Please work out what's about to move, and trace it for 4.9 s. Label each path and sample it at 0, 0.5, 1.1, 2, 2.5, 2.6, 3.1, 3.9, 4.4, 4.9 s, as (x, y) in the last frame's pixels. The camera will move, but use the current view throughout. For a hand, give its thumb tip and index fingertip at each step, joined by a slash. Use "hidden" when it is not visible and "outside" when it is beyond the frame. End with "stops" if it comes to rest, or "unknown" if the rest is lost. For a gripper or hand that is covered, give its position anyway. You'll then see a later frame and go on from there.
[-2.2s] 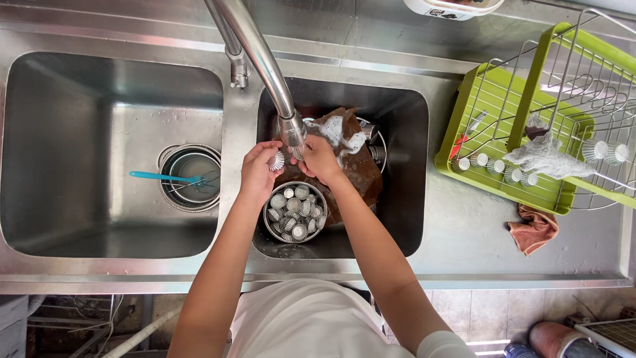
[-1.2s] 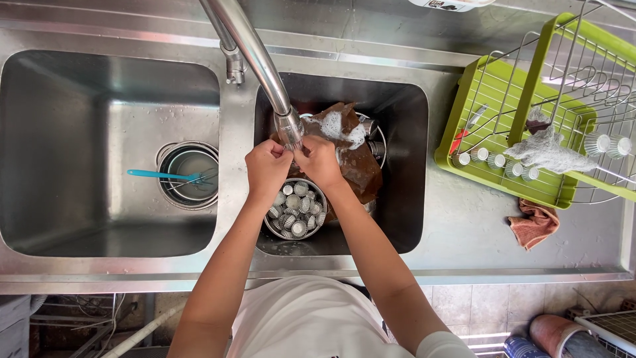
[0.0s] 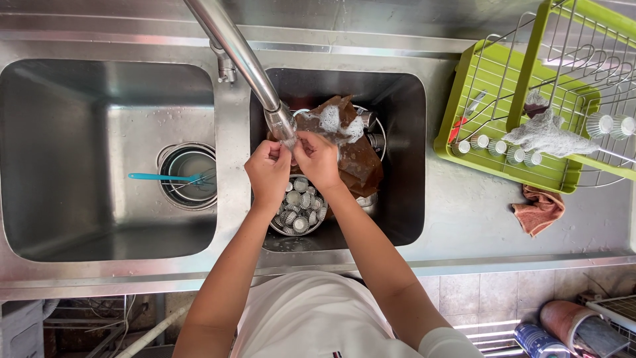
small fluted metal tart mold: (288, 146) (288, 147) (293, 148) (304, 149) (368, 148) (450, 154) hidden hidden (554, 165) (554, 165)
left hand: (286, 144)/(286, 149) (290, 147)/(286, 148) (296, 143)/(294, 142) (299, 132)/(299, 133) (328, 169)/(330, 147) (324, 180)/(326, 167) (360, 197)/(360, 189) (356, 197)/(355, 194) (311, 189)/(313, 184) (307, 196)/(304, 190)
right hand: (296, 142)/(296, 133) (300, 140)/(301, 134) (302, 136)/(298, 131) (309, 139)/(302, 137) (375, 151)/(372, 153) (459, 171)/(455, 159) (563, 155)/(563, 156) (556, 128)/(565, 117) (559, 127)/(565, 120) (319, 209)/(327, 209)

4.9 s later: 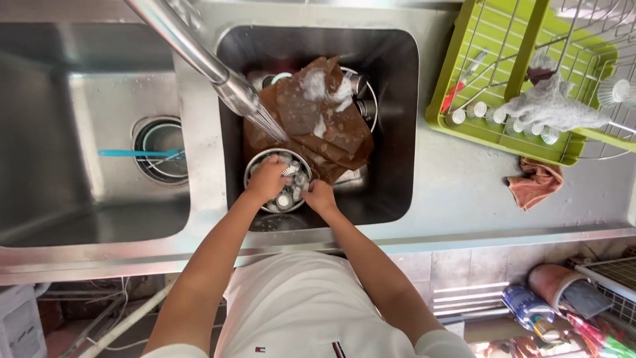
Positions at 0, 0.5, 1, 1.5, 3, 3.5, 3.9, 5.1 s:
fluted metal tart mold: (289, 169) (269, 128) (244, 126) (237, 157) (249, 134) (262, 135) (248, 132) (247, 131)
fluted metal tart mold: hidden hidden (262, 132) (265, 129) (278, 137) (292, 140) (291, 141) (295, 151)
fluted metal tart mold: hidden hidden hidden (229, 143) (268, 129) (280, 127) stops
left hand: (286, 180)/(283, 173) (261, 127)/(270, 122) (240, 128)/(239, 127) (217, 142)/(227, 138) (266, 142)/(266, 131) (270, 142)/(262, 119) (263, 129)/(259, 121) (252, 131)/(249, 117)
right hand: (302, 192)/(311, 192) (278, 133)/(275, 127) (267, 122)/(262, 128) (271, 133)/(267, 135) (273, 126)/(261, 119) (288, 119)/(273, 112) (286, 120)/(282, 124) (276, 133)/(270, 121)

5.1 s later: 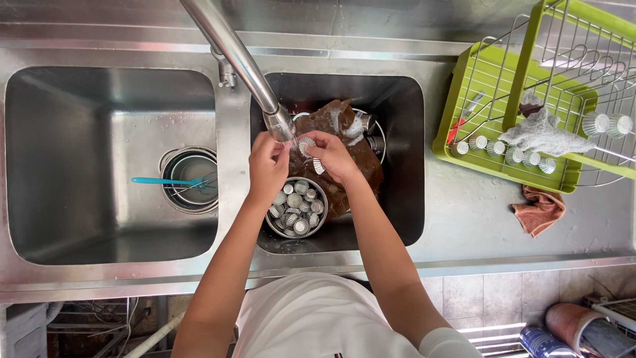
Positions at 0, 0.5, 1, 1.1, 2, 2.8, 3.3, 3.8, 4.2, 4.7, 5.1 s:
fluted metal tart mold: (285, 143) (276, 137) (267, 138) (276, 144) (358, 200) (546, 125) (570, 118) (576, 118) (581, 118) (588, 118) (588, 118)
fluted metal tart mold: (318, 166) (311, 165) (292, 142) (292, 141) (535, 194) outside outside hidden hidden hidden hidden
fluted metal tart mold: (307, 147) (302, 139) (303, 122) (301, 123) (533, 186) outside outside hidden hidden hidden hidden
left hand: (289, 143)/(288, 131) (298, 139)/(291, 120) (294, 137)/(278, 127) (304, 142)/(284, 130) (382, 212)/(382, 186) (579, 133)/(584, 115) outside/(629, 106) (291, 140)/(297, 139) (309, 203)/(308, 199) (304, 220)/(299, 216) (292, 140)/(297, 138)
right hand: (304, 148)/(299, 139) (304, 139)/(301, 132) (300, 118)/(293, 115) (302, 123)/(297, 119) (538, 200)/(546, 180) outside outside (566, 148)/(560, 140) (324, 210)/(317, 202) (329, 215)/(320, 205) (306, 183)/(308, 178)

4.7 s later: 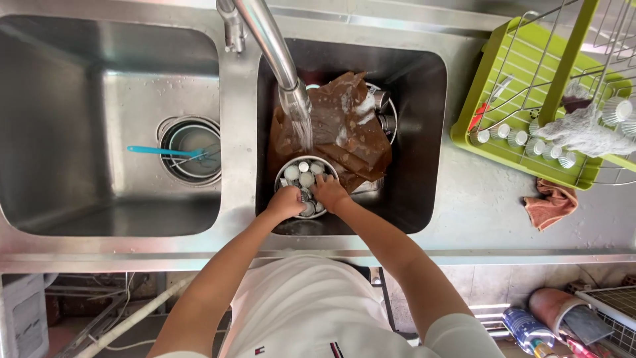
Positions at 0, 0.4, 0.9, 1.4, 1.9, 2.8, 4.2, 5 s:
fluted metal tart mold: hidden (302, 128) (273, 127) (299, 125) (299, 131) (303, 137) (287, 146) (289, 134)
fluted metal tart mold: hidden (314, 169) (297, 129) (319, 144) (316, 145) (323, 149) (307, 131) (316, 114)
left hand: (303, 203)/(298, 199) (293, 122)/(299, 119) (259, 118)/(270, 119) (289, 119)/(299, 112) (310, 141)/(309, 131) (312, 148)/(311, 139) (288, 132)/(292, 132) (298, 128)/(294, 124)
right hand: (328, 199)/(319, 187) (307, 166)/(309, 161) (302, 125)/(297, 120) (323, 136)/(315, 129) (319, 122)/(305, 130) (322, 128)/(306, 131) (301, 114)/(296, 111) (305, 114)/(302, 109)

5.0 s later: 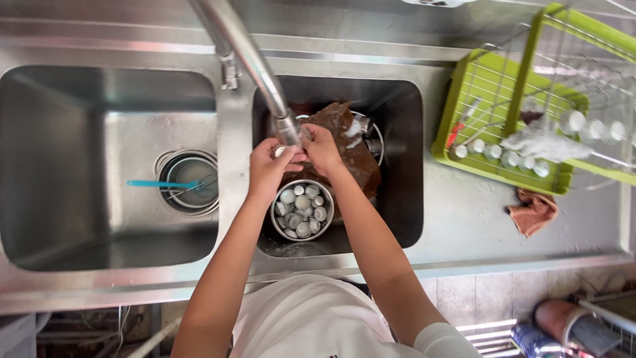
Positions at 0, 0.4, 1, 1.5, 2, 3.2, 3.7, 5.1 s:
fluted metal tart mold: (282, 152) (298, 149) (281, 147) (315, 148) (417, 160) outside hidden hidden
fluted metal tart mold: (305, 136) (297, 143) (294, 141) (302, 148) (387, 169) outside stops
left hand: (290, 146)/(286, 144) (286, 140)/(285, 136) (285, 146)/(284, 147) (301, 145)/(293, 133) (369, 178)/(365, 160) (328, 196)/(328, 190) (308, 185)/(306, 182) (264, 145)/(264, 139)
right hand: (295, 136)/(292, 132) (295, 148)/(289, 137) (293, 145)/(284, 138) (297, 151)/(291, 139) (380, 171)/(386, 160) outside (594, 93)/(603, 98) (289, 208)/(295, 206)

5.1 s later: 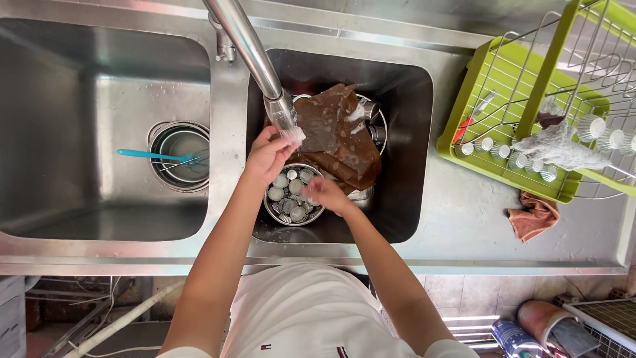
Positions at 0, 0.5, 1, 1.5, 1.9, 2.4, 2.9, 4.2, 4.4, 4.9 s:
small fluted metal tart mold: (294, 135) (272, 143) (283, 139) (282, 143) (276, 144) (286, 141) (282, 130) (317, 129) hidden hidden
small fluted metal tart mold: (309, 192) (292, 141) (302, 135) (305, 135) (297, 145) (302, 139) (314, 125) hidden hidden hidden
left hand: (287, 134)/(287, 127) (281, 149)/(272, 130) (279, 138)/(277, 131) (286, 139)/(280, 141) (294, 144)/(285, 139) (296, 138)/(294, 139) (272, 113)/(300, 126) (301, 94)/(300, 97) (312, 100)/(310, 100) (318, 111)/(313, 109)
right hand: (303, 198)/(310, 196) (289, 142)/(287, 132) (309, 129)/(300, 121) (304, 142)/(311, 142) (294, 153)/(293, 132) (304, 132)/(300, 129) (310, 132)/(306, 121) (315, 99)/(301, 100) (310, 108)/(300, 105) (304, 103)/(290, 101)

